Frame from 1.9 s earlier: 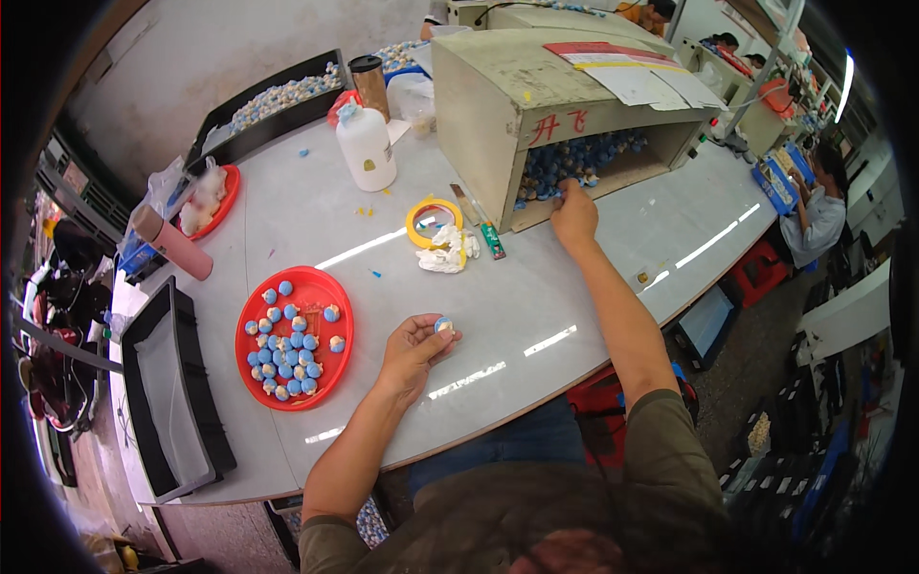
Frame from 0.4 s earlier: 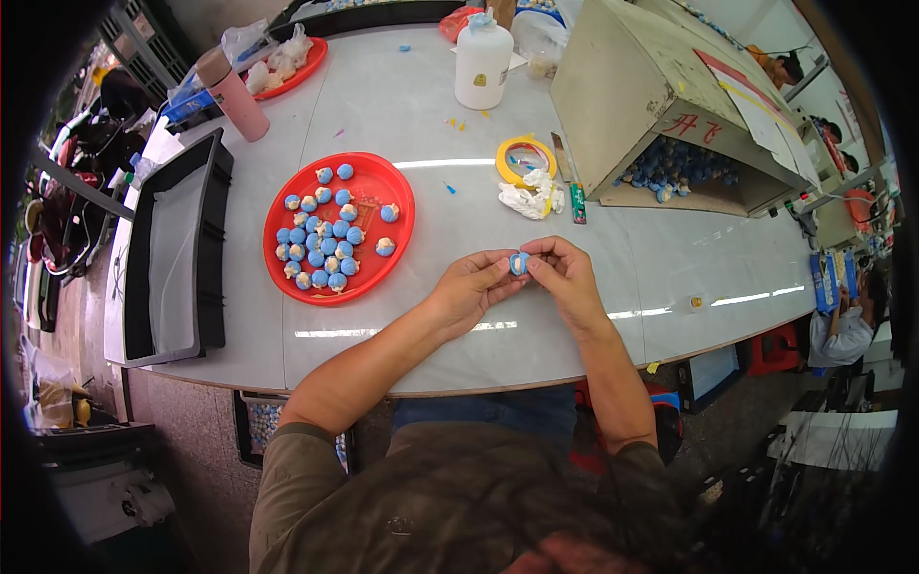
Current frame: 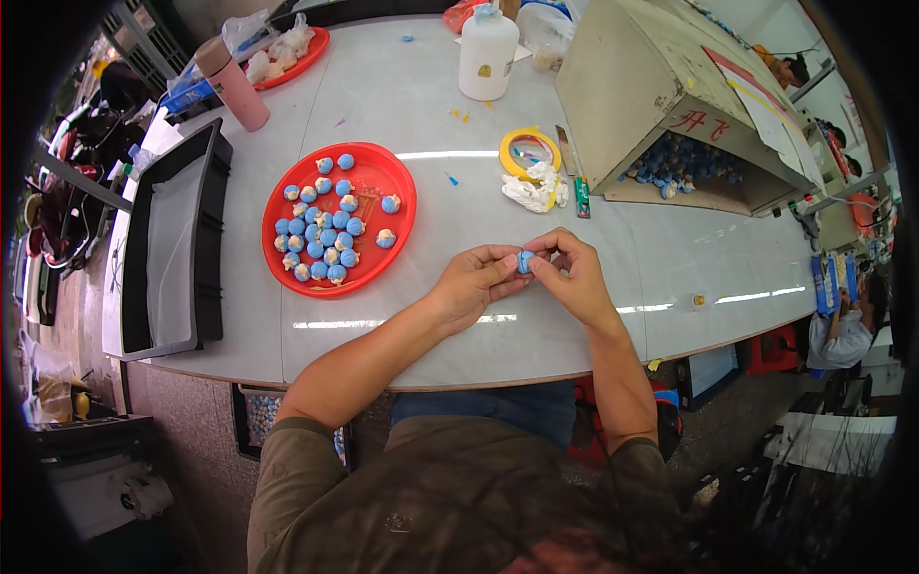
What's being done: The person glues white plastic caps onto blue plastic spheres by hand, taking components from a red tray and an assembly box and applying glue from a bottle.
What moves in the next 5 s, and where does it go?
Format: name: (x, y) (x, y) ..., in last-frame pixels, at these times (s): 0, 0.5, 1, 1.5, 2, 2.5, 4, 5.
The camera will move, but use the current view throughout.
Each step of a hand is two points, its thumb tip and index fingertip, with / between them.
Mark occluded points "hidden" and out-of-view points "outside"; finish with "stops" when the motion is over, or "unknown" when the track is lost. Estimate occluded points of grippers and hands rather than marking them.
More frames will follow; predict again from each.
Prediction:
blue and cream toy head: (523, 263) (524, 266) (517, 265) (513, 271) (510, 276) (519, 278) (517, 265) (514, 274)
left hand: (514, 256)/(523, 252) (517, 257)/(524, 253) (507, 249)/(514, 258) (503, 250)/(512, 271) (508, 256)/(505, 273) (516, 257)/(513, 274) (512, 264)/(514, 257) (513, 275)/(516, 264)
right hand: (535, 261)/(533, 249) (532, 262)/(532, 252) (524, 251)/(527, 264) (518, 253)/(520, 265) (518, 251)/(518, 267) (526, 254)/(526, 268) (528, 266)/(525, 259) (524, 278)/(524, 272)

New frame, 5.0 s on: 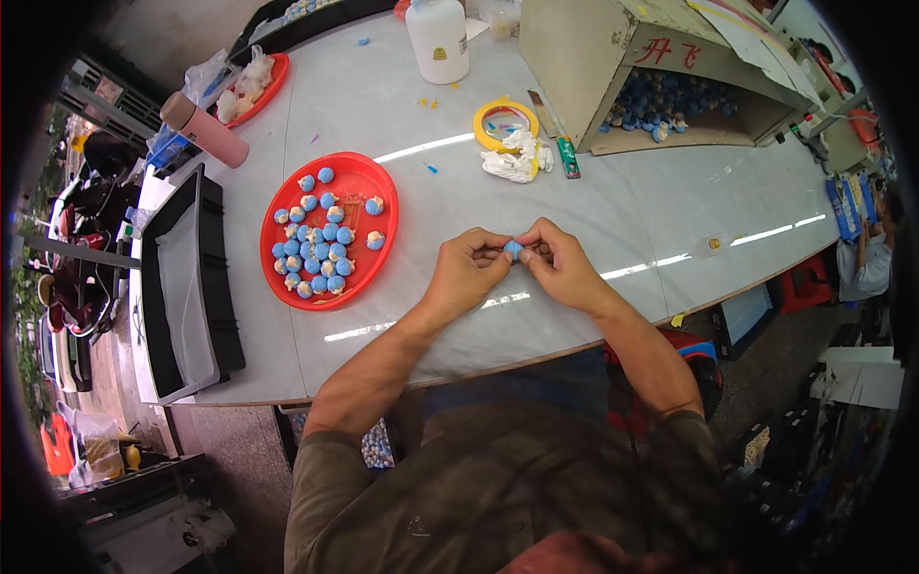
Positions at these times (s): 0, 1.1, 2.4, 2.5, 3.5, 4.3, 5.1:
blue and cream toy head: (513, 251) (515, 246) (508, 239) (498, 232) hidden (345, 200) (345, 200)
blue and cream toy head: hidden hidden hidden hidden hidden (586, 175) (509, 263)
left hand: (511, 252)/(513, 240) (512, 248)/(513, 237) (504, 228)/(505, 233) (505, 227)/(499, 223) (418, 212)/(405, 182) (501, 235)/(492, 212) (515, 261)/(515, 252)
right hand: (523, 253)/(522, 246) (528, 244)/(524, 238) (516, 236)/(511, 234) (530, 235)/(523, 229) (618, 132)/(612, 119) (583, 180)/(592, 169) (700, 230)/(721, 232)

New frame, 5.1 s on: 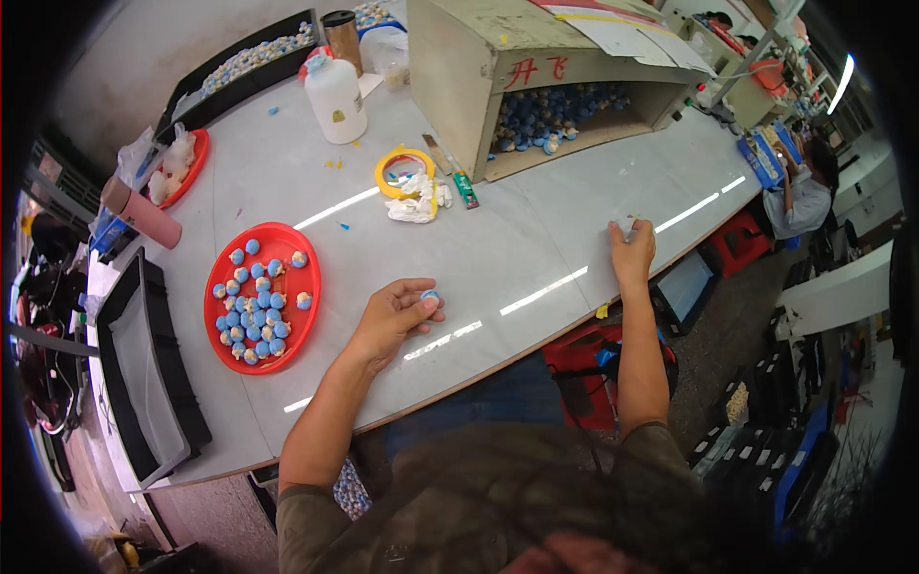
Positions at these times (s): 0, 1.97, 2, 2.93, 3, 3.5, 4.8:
small glue bottle with yellow nozzle: (627, 230) (480, 332) (480, 332) (479, 335) (481, 338) (502, 311) (604, 237)
right hand: (612, 224)/(633, 220) (467, 331)/(472, 313) (467, 329)/(473, 311) (468, 329)/(474, 313) (470, 330)/(476, 314) (491, 313)/(491, 295) (594, 238)/(598, 222)

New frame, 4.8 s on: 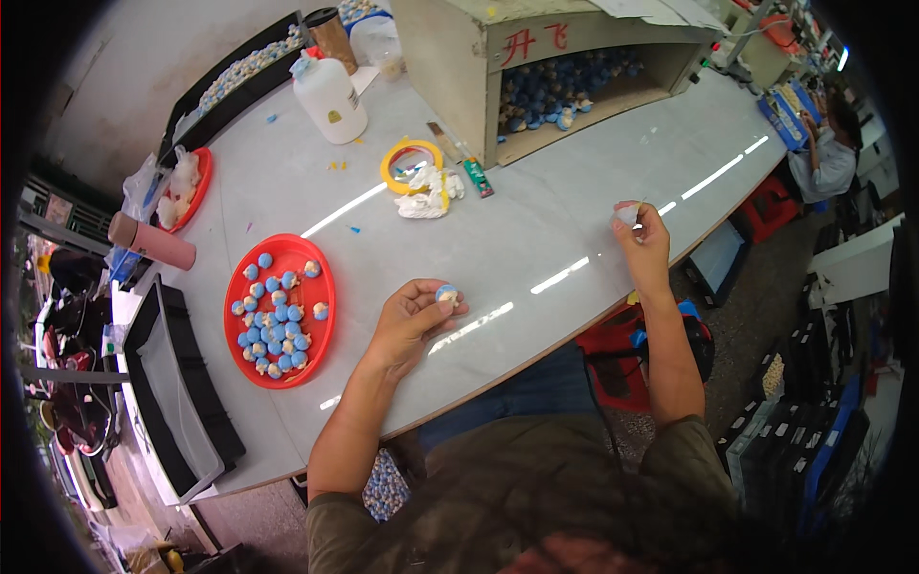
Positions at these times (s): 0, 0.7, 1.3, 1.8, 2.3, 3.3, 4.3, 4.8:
blue and cream toy head: (447, 296) (439, 291) (438, 273) (440, 269) (441, 273) (444, 280) (433, 286) (439, 287)
small glue bottle with yellow nozzle: (627, 218) (650, 211) stops
small blue plastic cap: hidden hidden (485, 200) (446, 262) (446, 269) (448, 277) hidden hidden
left hand: (451, 302)/(447, 286) (444, 297)/(439, 280) (441, 278)/(435, 266) (425, 269)/(438, 263) (431, 273)/(441, 263) (437, 278)/(444, 269) (419, 271)/(429, 285) (428, 270)/(433, 285)
right hand: (616, 219)/(620, 201) (531, 152)/(531, 144) (489, 210)/(484, 194) (453, 268)/(443, 252) (455, 275)/(442, 260) (456, 280)/(447, 270) (423, 259)/(440, 284) (431, 260)/(447, 278)

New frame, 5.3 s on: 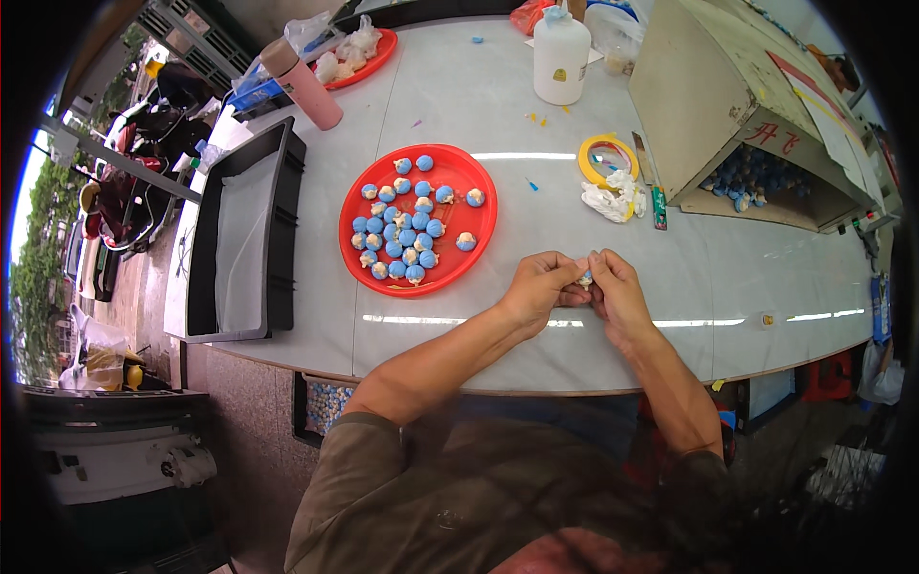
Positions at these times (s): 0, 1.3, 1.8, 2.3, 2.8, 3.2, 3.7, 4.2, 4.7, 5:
left hand: (582, 258)/(579, 272) (583, 260)/(584, 252) (583, 274)/(586, 267) stops
right hand: (593, 251)/(599, 276) (607, 266)/(601, 260) (598, 280)/(595, 270) (597, 285)/(594, 279) (600, 282)/(597, 276) (599, 284)/(597, 277) (602, 277)/(598, 269) (598, 279)/(595, 273) stops

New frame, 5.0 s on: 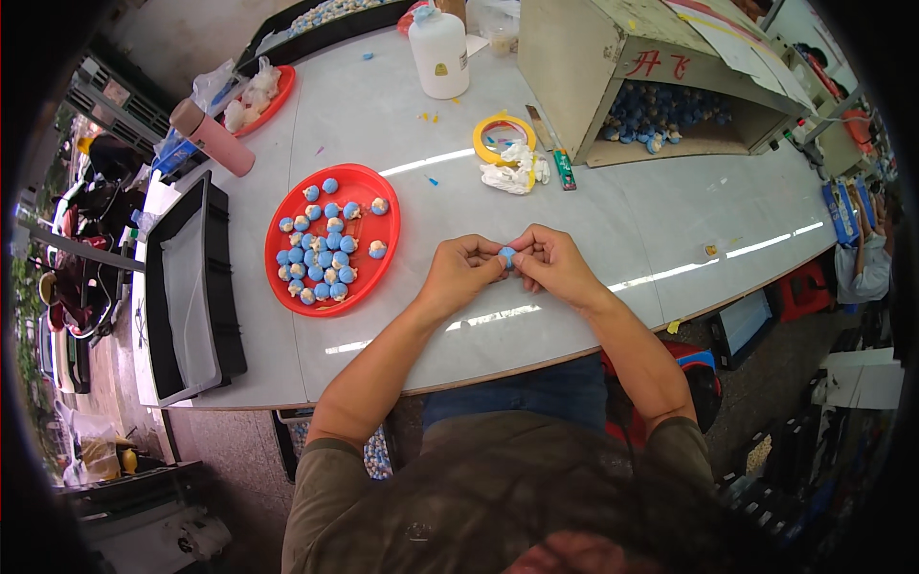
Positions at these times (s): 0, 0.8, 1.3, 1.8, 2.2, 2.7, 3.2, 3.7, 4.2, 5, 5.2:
blue and cream toy head: (507, 257) (419, 247) (366, 242) stops
blue and cream toy head: hidden hidden (605, 160) (500, 247) (503, 264) (515, 276) (517, 283) (514, 277) (510, 274) stops
small glue bottle with yellow nozzle: (709, 250) (709, 250) (709, 250) (709, 250) (714, 253) (575, 280) (567, 295) (558, 302) (552, 307) (553, 310) (565, 304)
left hand: (505, 258)/(505, 250) (361, 234)/(342, 211) (480, 241)/(468, 207) (511, 256)/(509, 238) (512, 271)/(513, 253) (521, 280)/(519, 269) (523, 289)/(520, 279) (520, 281)/(517, 273) (515, 274)/(513, 269) (511, 273)/(510, 264) (510, 274)/(507, 260)
right hand: (516, 257)/(512, 253) (618, 148)/(624, 138) (602, 166)/(607, 167) (594, 248)/(597, 243) (700, 243)/(718, 243) (565, 287)/(569, 255) (558, 295)/(559, 276) (547, 299)/(552, 281) (539, 302)/(550, 283) (541, 304)/(551, 286) (551, 301)/(560, 283)

